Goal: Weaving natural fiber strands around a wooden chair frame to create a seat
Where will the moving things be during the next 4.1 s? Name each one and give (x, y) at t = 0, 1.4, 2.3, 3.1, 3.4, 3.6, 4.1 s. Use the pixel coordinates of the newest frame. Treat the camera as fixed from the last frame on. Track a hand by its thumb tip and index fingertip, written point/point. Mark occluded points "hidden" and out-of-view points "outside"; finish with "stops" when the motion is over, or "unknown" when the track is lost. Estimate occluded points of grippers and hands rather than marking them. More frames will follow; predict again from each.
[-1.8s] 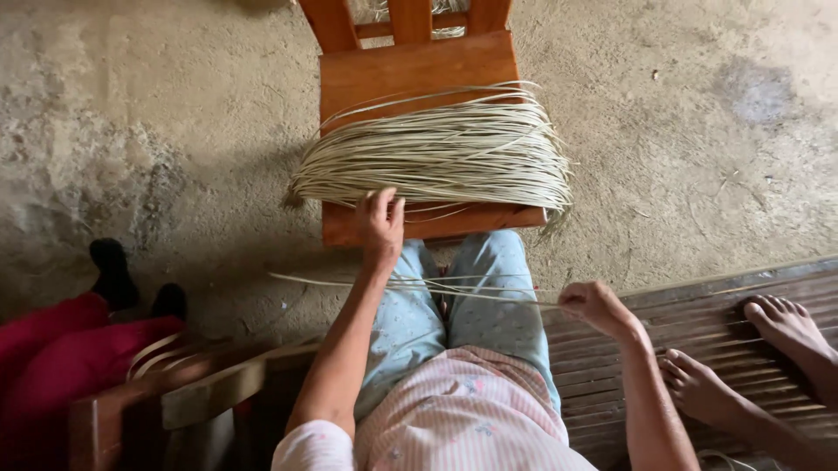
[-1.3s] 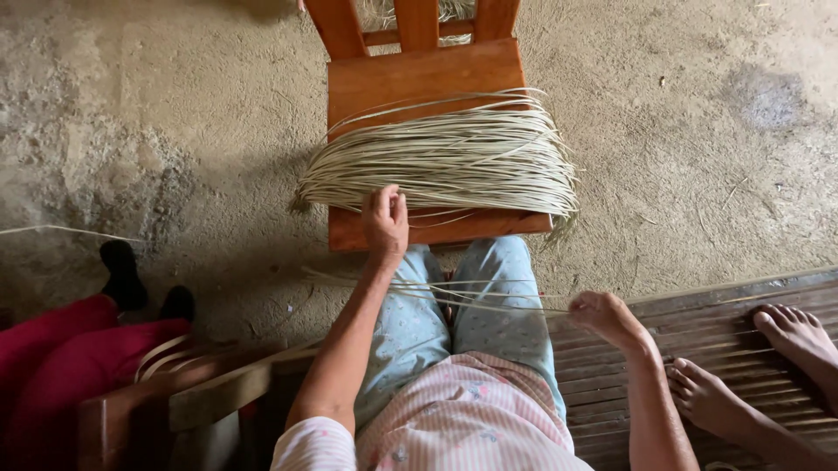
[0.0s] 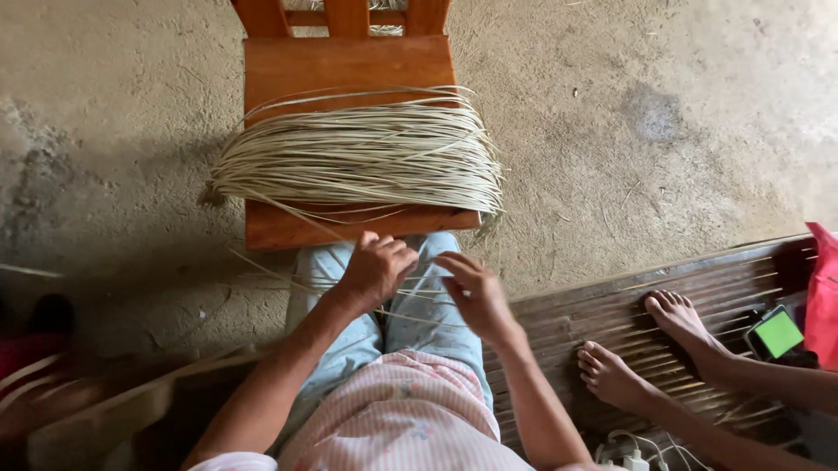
small bunch of thin fiber strands: (354, 292) (354, 292) (354, 292) (373, 287) (377, 285) (358, 288) (358, 288)
pale fiber strand: (327, 230) (377, 247) (312, 226) hidden hidden hidden hidden
left hand: (417, 266)/(409, 265) (338, 164)/(331, 169) (230, 172)/(223, 168) (364, 208)/(360, 203) (373, 193)/(370, 189) (367, 188)/(364, 188) (370, 192)/(364, 194)
right hand: (442, 278)/(431, 256) (480, 338)/(473, 335) (514, 340)/(516, 348) (480, 301)/(481, 293) (480, 300)/(480, 293) (482, 295)/(484, 290) (505, 277)/(505, 284)

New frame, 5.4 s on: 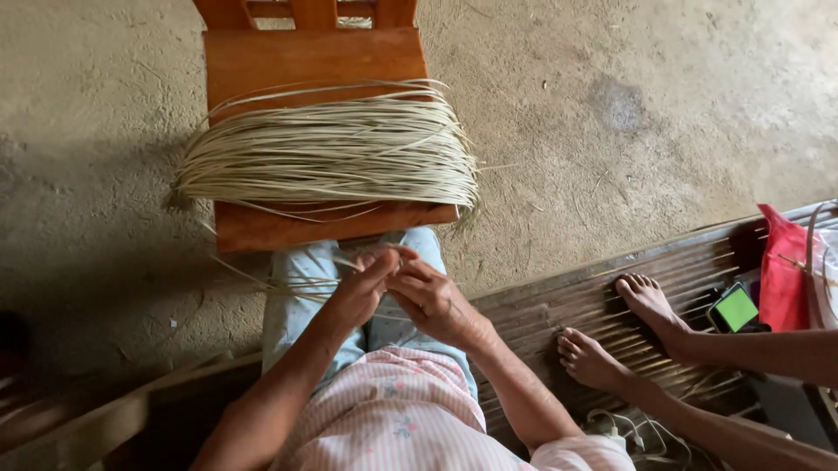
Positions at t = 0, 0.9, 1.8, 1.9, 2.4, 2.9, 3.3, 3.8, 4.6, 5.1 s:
small bunch of thin fiber strands: (314, 285) (314, 285) (333, 296) (333, 295) (301, 306) stops
pale fiber strand: (360, 267) (336, 247) hidden hidden hidden hidden hidden hidden hidden hidden
pale fiber strand: hidden hidden hidden hidden hidden (360, 235) (340, 212) (344, 262) (322, 242) (294, 255)
left hand: (393, 252)/(414, 254) (275, 154)/(272, 164) (200, 217)/(174, 210) (261, 201)/(250, 190) (329, 191)/(326, 189) (359, 241)/(352, 237) (214, 209)/(209, 204) (388, 265)/(387, 254) (253, 162)/(251, 178) (190, 170)/(184, 169)
right hand: (388, 290)/(382, 289) (480, 352)/(477, 353) (467, 298)/(459, 289) (468, 296)/(463, 289) (473, 301)/(470, 289) (376, 238)/(365, 221) (483, 220)/(481, 228) (383, 309)/(383, 310) (483, 341)/(483, 344) (500, 348)/(495, 322)

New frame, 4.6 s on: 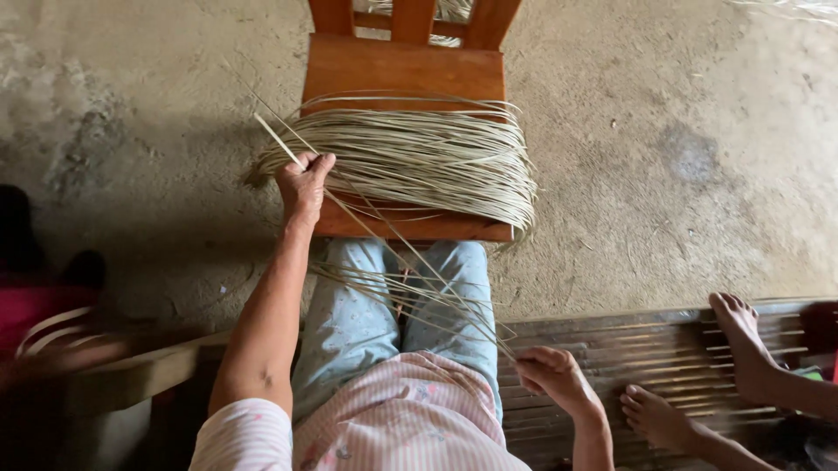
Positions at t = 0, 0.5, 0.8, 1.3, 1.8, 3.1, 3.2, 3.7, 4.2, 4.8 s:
small bunch of thin fiber strands: (397, 290) (397, 290) (397, 290) (410, 286) stops
pale fiber strand: (380, 238) (354, 245) (328, 273) hidden hidden hidden hidden hidden hidden hidden
pale fiber strand: hidden hidden hidden hidden hidden (389, 269) (400, 267) (379, 240) (372, 225) (355, 196)
left hand: (332, 154)/(326, 168) (276, 152)/(271, 150) (230, 209)/(211, 210) (377, 189)/(375, 181) (403, 197)/(399, 196) (424, 272)/(453, 284) (432, 272)/(449, 270) (346, 162)/(341, 170) (315, 130)/(310, 133) (247, 66)/(245, 63)
right hand: (517, 366)/(517, 369) (538, 375)/(536, 348) (505, 340)/(502, 337) (514, 330)/(512, 324) (515, 327)/(516, 324) (429, 303)/(426, 301) (422, 312)/(419, 312) (494, 352)/(488, 350) (514, 359)/(507, 353) (516, 345)/(521, 339)

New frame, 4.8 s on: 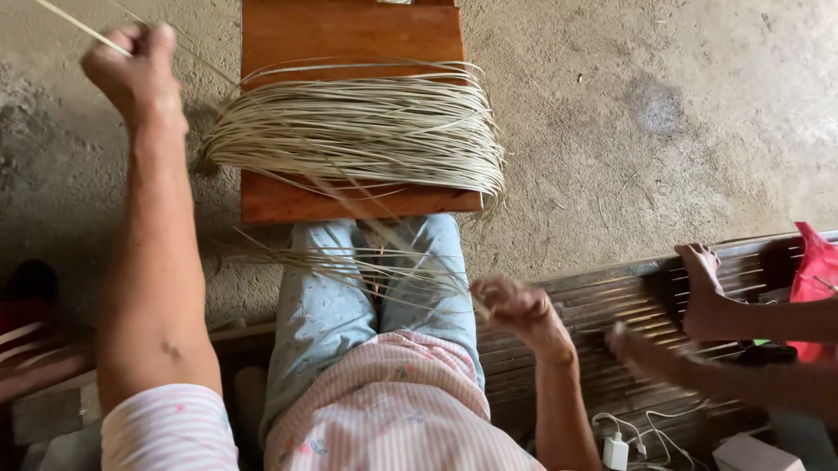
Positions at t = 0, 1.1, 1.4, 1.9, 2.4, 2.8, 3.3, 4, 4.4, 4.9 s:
small bunch of thin fiber strands: (367, 270) (367, 270) (367, 270) (367, 270) (367, 270) (367, 270) (367, 270) (368, 280) (357, 281) (391, 83)
pale fiber strand: (308, 177) (426, 217) (427, 210) (425, 210) (432, 207) (414, 228) (204, 201) (134, 203) (46, 208) (12, 236)
left hand: (166, 36)/(162, 32) (356, 228)/(379, 208) (368, 235)/(379, 217) (328, 218)/(332, 221) (387, 233)/(392, 223) (372, 244)/(372, 245) unknown
right hand: (493, 315)/(496, 309) (494, 210)/(491, 206) (488, 203)/(486, 200) (493, 204)/(491, 194) (403, 230)/(409, 228) (470, 207)/(475, 212) (467, 220)/(465, 216) (375, 291)/(397, 262) (355, 274)/(362, 285) (412, 61)/(390, 77)

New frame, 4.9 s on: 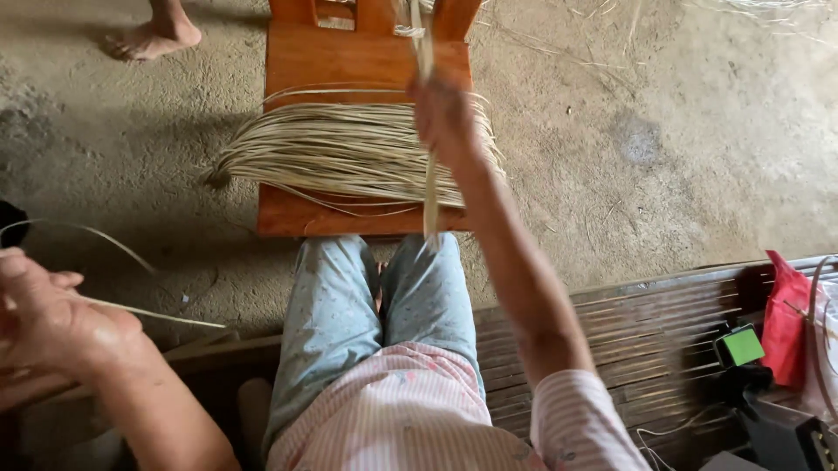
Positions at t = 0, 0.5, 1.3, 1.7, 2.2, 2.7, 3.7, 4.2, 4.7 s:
small bunch of thin fiber strands: (427, 98) (391, 127) (390, 137) stops
pale fiber strand: (46, 225) (171, 201) (280, 189) (286, 197) (333, 189) (405, 198) (377, 184) stops
pale fiber strand: hidden hidden hidden hidden (478, 163) (433, 185) (413, 178) (408, 172) (405, 174)
left hand: (13, 260)/(17, 263) (172, 216)/(170, 213) (283, 211)/(278, 207) (285, 214)/(285, 209) (345, 203)/(342, 199) (412, 211)/(408, 206) (394, 210)/(396, 212) (393, 204)/(390, 202) (390, 207)/(388, 205)
right hand: (430, 82)/(410, 95) (399, 157)/(405, 161) (481, 237)/(479, 232) (437, 215)/(441, 216) (473, 168)/(475, 166) (424, 201)/(424, 201) (530, 304)/(531, 327) unknown

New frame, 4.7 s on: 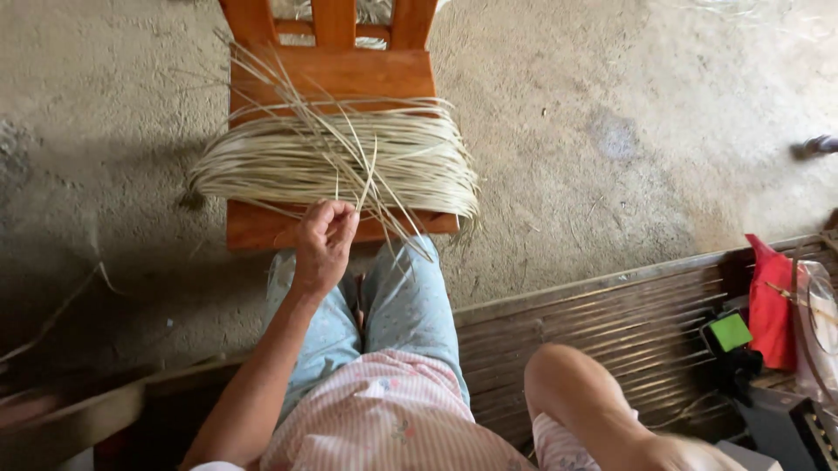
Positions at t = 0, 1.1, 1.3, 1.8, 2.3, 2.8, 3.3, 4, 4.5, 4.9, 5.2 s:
pale fiber strand: (337, 192) (330, 202) (335, 205) (338, 213) (329, 205) (325, 200) (314, 201) (328, 220) (333, 227) (337, 229) (340, 226)
pale fiber strand: (368, 181) (406, 165) (384, 176) (377, 211) (378, 206) (376, 203) (379, 208) (402, 222) (418, 227) (415, 229) (419, 233)
left hand: (355, 214)/(353, 212) (336, 229)/(335, 228) (350, 230)/(348, 227) (376, 240)/(370, 231) (354, 230)/(349, 226) (350, 225)/(345, 221) (357, 227)/(356, 225) (380, 242)/(375, 237) (392, 245)/(390, 240) (396, 249)/(396, 244) (400, 251)/(396, 245)

